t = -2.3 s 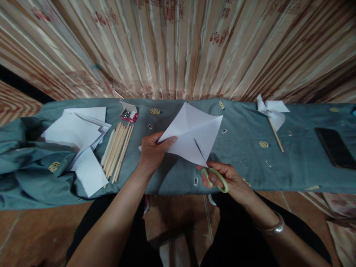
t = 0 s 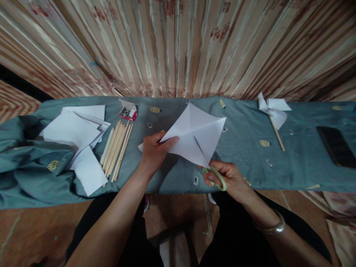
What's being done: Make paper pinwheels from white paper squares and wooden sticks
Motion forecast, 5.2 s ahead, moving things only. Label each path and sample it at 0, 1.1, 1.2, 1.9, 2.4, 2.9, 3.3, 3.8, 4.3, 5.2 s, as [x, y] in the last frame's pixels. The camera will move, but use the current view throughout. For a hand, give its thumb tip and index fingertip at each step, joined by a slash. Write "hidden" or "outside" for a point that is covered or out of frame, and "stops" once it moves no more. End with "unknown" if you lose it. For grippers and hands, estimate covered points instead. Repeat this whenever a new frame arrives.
creased white paper square: [191, 131] [176, 123] [176, 123] [196, 146] [187, 132] [176, 126] [166, 114] stops
green-handled scissors: [207, 165] [222, 171] [236, 163] [227, 135] [215, 129] [208, 136] [186, 170] [186, 167] stops
left hand: [180, 139]/[177, 138] [163, 129]/[161, 132] [164, 130]/[162, 130] [181, 138]/[177, 126] [197, 151]/[191, 141] [180, 139]/[176, 134] [171, 130]/[166, 128] [173, 131]/[169, 129] stops
right hand: [204, 176]/[205, 178] [229, 194]/[214, 179] [233, 178]/[221, 165] [214, 145]/[216, 135] [199, 138]/[204, 129] [193, 144]/[196, 138] [181, 180]/[176, 176] [181, 177]/[176, 172] [179, 177]/[176, 171] [177, 178]/[177, 171]

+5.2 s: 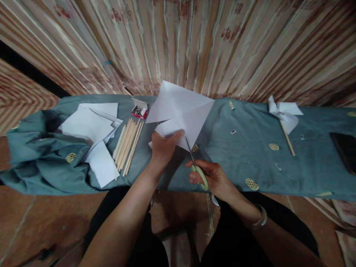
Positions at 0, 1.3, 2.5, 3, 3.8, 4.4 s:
creased white paper square: [179, 115] [185, 120] [187, 121] [190, 122] stops
green-handled scissors: [195, 164] [196, 161] [197, 159] [199, 159] stops
left hand: [184, 131]/[179, 128] [186, 134]/[183, 138] [189, 137]/[187, 136] [191, 139]/[189, 136] unknown
right hand: [188, 175]/[186, 168] [189, 172]/[187, 166] [188, 170]/[188, 163] [189, 170]/[188, 162] stops

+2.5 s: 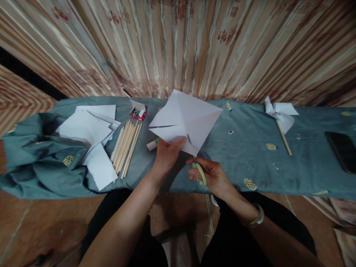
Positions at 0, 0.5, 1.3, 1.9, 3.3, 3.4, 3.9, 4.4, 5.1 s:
creased white paper square: [185, 122] [188, 124] [188, 125] [188, 126] [192, 127] [197, 134] [206, 143] [207, 129] [176, 118]
green-handled scissors: [195, 160] [197, 160] [198, 159] [198, 159] [243, 138] [245, 135] [237, 139] [237, 136] [211, 160]
right hand: [187, 172]/[186, 165] [187, 171]/[187, 163] [187, 168]/[187, 163] [187, 168]/[187, 164] [244, 140]/[227, 141] [248, 137]/[230, 137] [222, 148]/[223, 141] [221, 139]/[223, 136] [209, 165]/[198, 163]

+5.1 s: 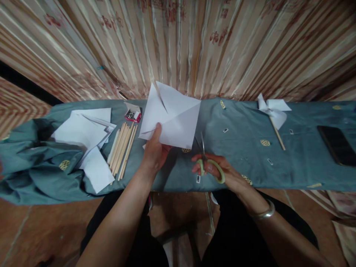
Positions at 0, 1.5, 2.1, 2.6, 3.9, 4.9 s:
creased white paper square: [170, 119] [177, 121] [175, 120] [180, 124] [182, 126] [183, 127]
green-handled scissors: [205, 159] [200, 164] [199, 163] [200, 162] stops
left hand: [161, 121]/[162, 118] [164, 126]/[167, 122] [163, 126]/[165, 121] [168, 129]/[172, 125] [171, 130]/[175, 129] [172, 131]/[176, 128]
right hand: [202, 164]/[193, 162] [194, 175]/[191, 173] [192, 178]/[192, 172] [193, 174]/[192, 171] [192, 176]/[194, 166] [191, 174]/[190, 162]

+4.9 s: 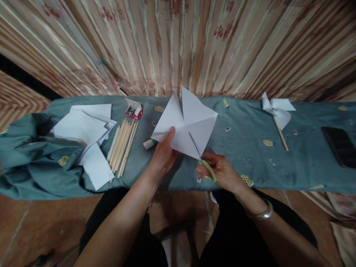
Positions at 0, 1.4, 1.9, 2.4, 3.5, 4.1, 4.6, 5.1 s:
creased white paper square: [185, 125] [187, 126] [186, 126] [185, 126] [200, 145] [201, 132] [195, 125] [176, 121]
green-handled scissors: [202, 159] [203, 160] [203, 160] hidden [236, 135] [232, 134] [225, 130] [207, 137]
left hand: [174, 128]/[177, 126] [177, 130]/[179, 126] [175, 129]/[178, 128] [175, 128]/[177, 126] [193, 139]/[192, 139] [181, 123]/[194, 125] [195, 137]/[194, 120] [183, 133]/[176, 128]

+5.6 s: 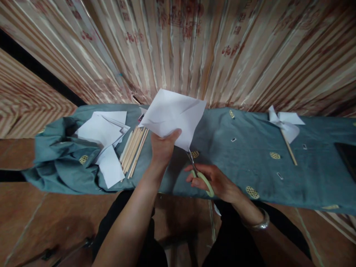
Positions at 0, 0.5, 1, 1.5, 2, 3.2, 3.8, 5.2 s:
creased white paper square: [174, 118] [178, 121] [180, 122] [178, 122] [177, 121] [182, 124] [183, 125] [189, 129]
green-handled scissors: [196, 170] [197, 168] [198, 168] [197, 167] [197, 166] [201, 163] stops
left hand: [182, 129]/[174, 125] [187, 132]/[180, 130] [187, 133]/[181, 130] [186, 133]/[179, 129] [185, 132]/[178, 129] [188, 136]/[183, 132] [189, 136]/[183, 132] [193, 140]/[187, 138]
right hand: [188, 182]/[184, 175] [189, 176]/[186, 172] [190, 178]/[187, 173] [190, 178]/[189, 172] [188, 180]/[189, 172] [191, 177]/[191, 168] [190, 176]/[192, 168] [191, 172]/[192, 164]

